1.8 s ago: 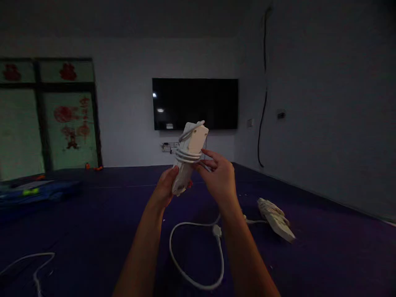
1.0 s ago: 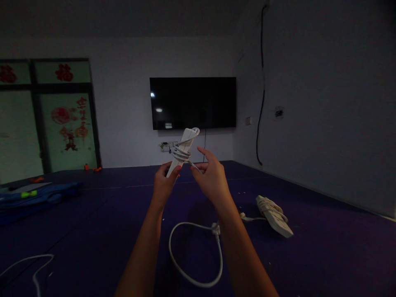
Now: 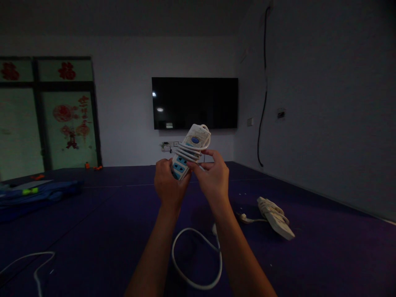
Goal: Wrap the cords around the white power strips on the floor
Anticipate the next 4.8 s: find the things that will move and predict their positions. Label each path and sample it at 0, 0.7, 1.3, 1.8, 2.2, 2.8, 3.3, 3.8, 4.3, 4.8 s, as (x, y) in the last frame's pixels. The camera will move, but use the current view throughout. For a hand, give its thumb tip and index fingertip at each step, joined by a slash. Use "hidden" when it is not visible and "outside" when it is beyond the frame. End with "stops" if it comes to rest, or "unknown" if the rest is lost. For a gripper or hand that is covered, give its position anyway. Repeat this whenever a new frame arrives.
white power strip with blue sockets: (190, 152) (192, 155) (184, 159) (181, 154) (181, 150) (191, 151) (185, 152) (190, 151) (190, 151) (203, 150)
left hand: (189, 169)/(175, 160) (186, 170)/(182, 162) (180, 169)/(195, 172) (186, 166)/(183, 164) (188, 166)/(181, 164) unknown
right hand: (191, 163)/(200, 153) (198, 162)/(207, 153) (192, 164)/(200, 156) (194, 166)/(199, 155) (192, 169)/(192, 154) (185, 166)/(209, 142) (183, 168)/(205, 139) (188, 167)/(206, 144) (181, 167)/(198, 148) (196, 158)/(215, 147)

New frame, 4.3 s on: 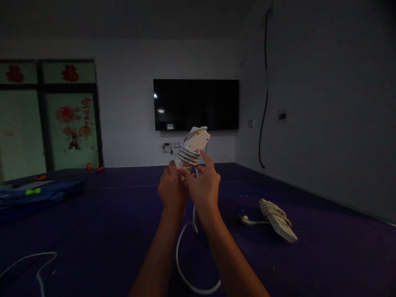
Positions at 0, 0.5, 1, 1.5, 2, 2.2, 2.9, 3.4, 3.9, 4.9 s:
white power strip with blue sockets: (191, 153) (204, 153) (193, 152) (193, 153) (194, 151) (195, 152) (199, 154) (188, 152) (194, 155) (199, 153)
left hand: (187, 172)/(174, 163) (202, 177)/(193, 157) (192, 174)/(190, 164) (194, 172)/(183, 156) (192, 172)/(177, 153) (192, 172)/(177, 153) (195, 175)/(190, 168) (186, 171)/(177, 165) (186, 173)/(180, 164) (185, 165)/(189, 169)
right hand: (183, 169)/(199, 151) (197, 161)/(215, 149) (188, 164)/(204, 146) (187, 166)/(203, 150) (190, 164)/(206, 148) (192, 163)/(206, 150) (195, 163)/(206, 152) (191, 166)/(201, 153) (185, 166)/(205, 152) (194, 161)/(209, 146)

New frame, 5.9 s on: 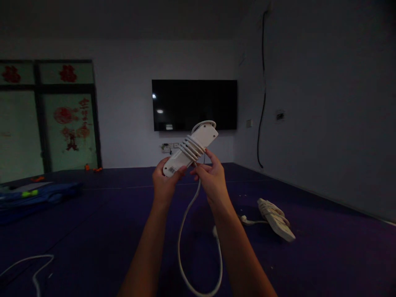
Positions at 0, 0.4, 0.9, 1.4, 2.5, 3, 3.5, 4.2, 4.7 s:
white power strip with blue sockets: (191, 150) (189, 151) (195, 156) (196, 154) (177, 155) (195, 156) (201, 158) (194, 154) (192, 152)
left hand: (185, 167)/(175, 160) (184, 169)/(173, 160) (183, 175)/(179, 166) (179, 163)/(185, 168) (170, 169)/(160, 160) (187, 173)/(180, 162) (190, 177)/(176, 161) (183, 165)/(176, 161) (181, 165)/(170, 157)
right hand: (193, 165)/(204, 149) (189, 166)/(200, 152) (186, 162)/(202, 150) (186, 162)/(198, 148) (185, 170)/(196, 154) (187, 163)/(208, 150) (189, 163)/(206, 149) (187, 166)/(198, 154) (186, 170)/(199, 153)

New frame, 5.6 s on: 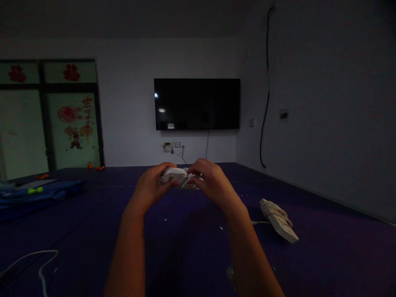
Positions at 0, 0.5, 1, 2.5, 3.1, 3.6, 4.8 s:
white power strip with blue sockets: (187, 179) (197, 217) (206, 166) (196, 156) (205, 155) (204, 159) (189, 151)
left hand: (178, 182)/(177, 170) (172, 208)/(179, 189) (181, 171)/(182, 164) (187, 172)/(178, 164) (192, 174)/(184, 167) (192, 170)/(195, 167) (180, 161)/(177, 158)
right hand: (192, 178)/(187, 176) (194, 192)/(196, 187) unknown

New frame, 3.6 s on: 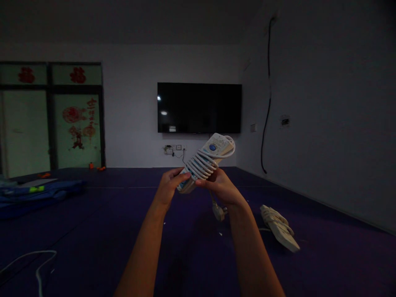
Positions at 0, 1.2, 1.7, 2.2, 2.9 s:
white power strip with blue sockets: (204, 163) (189, 155) (176, 152) (170, 153) (179, 154)
left hand: (192, 174)/(195, 171) (181, 165)/(178, 161) (168, 161)/(173, 163) (163, 162)/(173, 163) (177, 165)/(175, 166)
right hand: (196, 183)/(196, 169) (193, 170)/(189, 165) (196, 179)/(194, 154) (182, 180)/(182, 170) (183, 173)/(191, 163)

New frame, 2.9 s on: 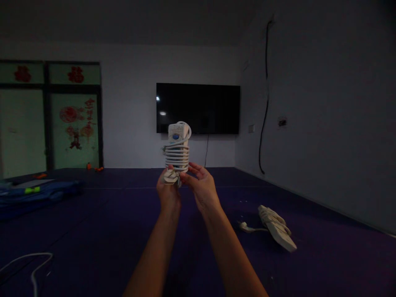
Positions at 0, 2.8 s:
white power strip with blue sockets: (177, 154) (305, 232)
left hand: (174, 166)/(173, 167) (191, 173)/(198, 177)
right hand: (181, 174)/(189, 164) (315, 229)/(322, 230)

